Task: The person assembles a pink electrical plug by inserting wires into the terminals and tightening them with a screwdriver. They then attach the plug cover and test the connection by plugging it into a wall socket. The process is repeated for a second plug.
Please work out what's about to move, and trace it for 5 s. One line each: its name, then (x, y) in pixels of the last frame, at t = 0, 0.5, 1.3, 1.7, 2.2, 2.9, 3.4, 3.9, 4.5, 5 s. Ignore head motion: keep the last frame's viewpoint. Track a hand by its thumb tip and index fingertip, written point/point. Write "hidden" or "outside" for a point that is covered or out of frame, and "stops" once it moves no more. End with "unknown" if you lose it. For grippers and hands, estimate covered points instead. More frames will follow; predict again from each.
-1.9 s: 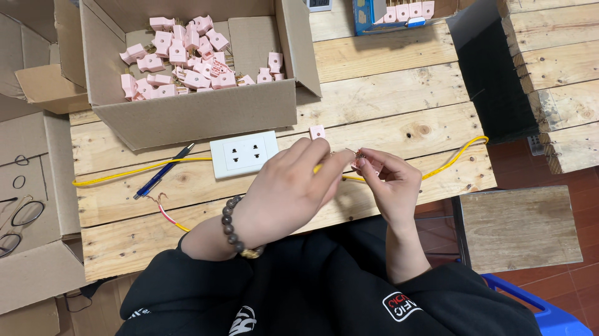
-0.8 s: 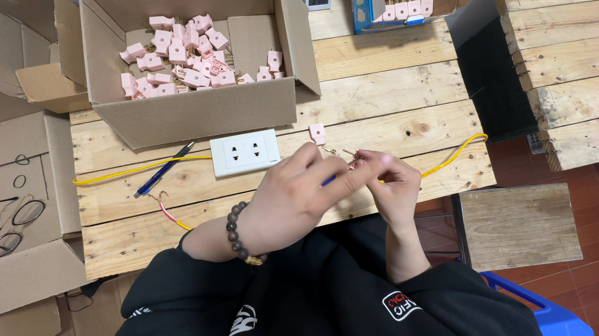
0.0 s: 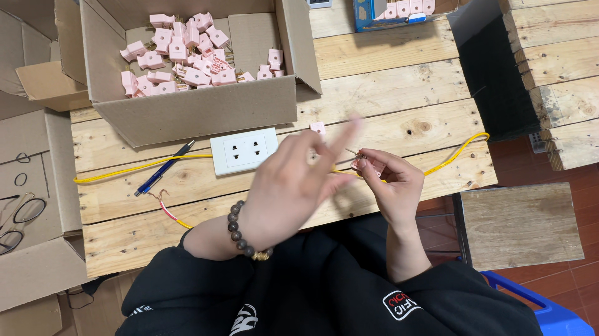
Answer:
yellow and blue screwdriver: (333, 168) (341, 157) (282, 141) (283, 140) (278, 135) (287, 135) (277, 176) (335, 186) (328, 180) (339, 163)
pink plug body with prongs: (362, 163) (372, 159) (392, 150) (393, 150) (375, 158) (377, 162) (377, 160) (377, 159) (374, 158) (369, 157)
left hand: (354, 174)/(369, 140) (342, 162)/(348, 129) (333, 140)/(331, 141) (320, 142)/(322, 143) (350, 150)/(352, 152) (356, 154)/(352, 165) (299, 168)/(319, 131) (350, 189)/(345, 180) (340, 186)/(336, 180) (344, 170)/(349, 170)
right hand: (361, 160)/(361, 154) (366, 157)/(368, 146) (393, 147)/(396, 138) (394, 149)/(398, 139) (370, 165)/(379, 144) (371, 170)/(378, 150) (374, 162)/(378, 150) (374, 161)/(381, 147) (369, 159)/(376, 145) (365, 158)/(372, 144)

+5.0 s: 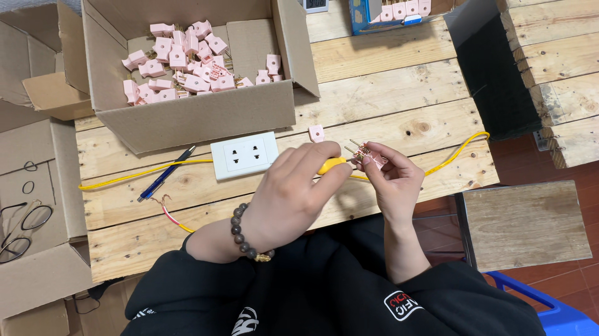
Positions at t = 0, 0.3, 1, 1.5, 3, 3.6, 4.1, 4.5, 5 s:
yellow and blue screwdriver: (337, 163) (336, 179) (344, 182) (342, 174) (342, 172) (315, 158) (344, 179) (343, 179) (346, 171)
left hand: (342, 170)/(347, 170) (352, 184)/(377, 165) (346, 186)/(379, 177) (348, 185)/(379, 168) (344, 185)/(337, 172) (321, 173)/(301, 152) (346, 191)/(338, 184) (346, 187)/(338, 182) (353, 189)/(342, 178)

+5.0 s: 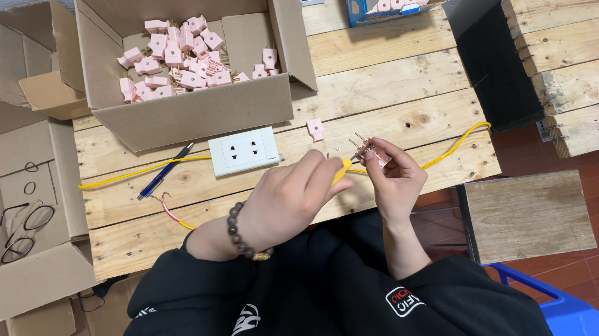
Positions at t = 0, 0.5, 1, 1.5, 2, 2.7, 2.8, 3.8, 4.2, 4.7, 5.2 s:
yellow and blue screwdriver: (343, 166) (342, 163) (318, 160) (338, 156) (324, 165) (294, 126) (301, 114) (358, 119) stops
pink plug body with prongs: (373, 153) (366, 154) (365, 154) (366, 153) (371, 154) (372, 155) (377, 151) (386, 137) (379, 138) (377, 144) (381, 146)
pink plug cover: (315, 129) (315, 129) (315, 129) (315, 129) (315, 129) (315, 129) (315, 129) hidden hidden (371, 148) (376, 146)
brass plug prong: (357, 147) (352, 149) (351, 148) (351, 148) (355, 150) (361, 153) (365, 150) (377, 128) (372, 125) (367, 121) (372, 121)
left hand: (351, 184)/(340, 173) (358, 178)/(333, 161) (333, 154)/(342, 144) (347, 159)/(332, 131) (348, 176)/(349, 145) (314, 116)/(294, 117) (322, 105)/(308, 105) (341, 139)/(345, 129) (314, 132)/(317, 122) (372, 166)/(378, 140) (376, 164)/(382, 144)
right hand: (368, 152)/(372, 139) (363, 152)/(367, 140) (361, 152)/(365, 139) (363, 150)/(367, 139) (365, 152)/(369, 139) (373, 158)/(370, 142) (378, 155)/(377, 138) (404, 138)/(391, 124) (391, 147)/(381, 123) (383, 156)/(377, 128) (383, 159)/(383, 130)

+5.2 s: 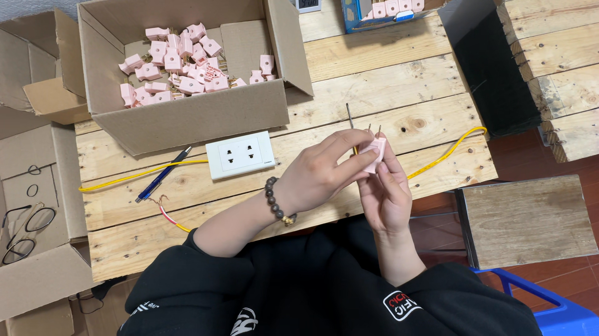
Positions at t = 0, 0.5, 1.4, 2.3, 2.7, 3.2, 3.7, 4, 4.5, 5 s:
pink plug body with prongs: (376, 153) (392, 149) (383, 148) (368, 150) (372, 146) (377, 145) (380, 145) (379, 147) (382, 147) (376, 151)
pink plug cover: (372, 154) (393, 148) (384, 147) (370, 148) (372, 146) (377, 144) (379, 144) (379, 147) (381, 147) (376, 151)
brass plug prong: (369, 129) (386, 130) (377, 132) hidden hidden hidden hidden hidden hidden hidden
left hand: (370, 172)/(376, 152) (326, 153)/(325, 154) (318, 152)/(320, 156) (362, 153)/(365, 151) (364, 141)/(360, 114) (334, 153)/(334, 155) (334, 154)/(335, 157) (348, 146)/(344, 148) (367, 146)/(376, 145) (362, 160)/(359, 160)
right hand: (380, 166)/(379, 137) (393, 156)/(392, 138) (386, 156)/(382, 143) (363, 159)/(374, 141) (367, 157)/(379, 140) (376, 153)/(380, 139) (381, 152)/(382, 140) (381, 155)/(381, 142) (381, 156)/(382, 141) (374, 159)/(372, 151)

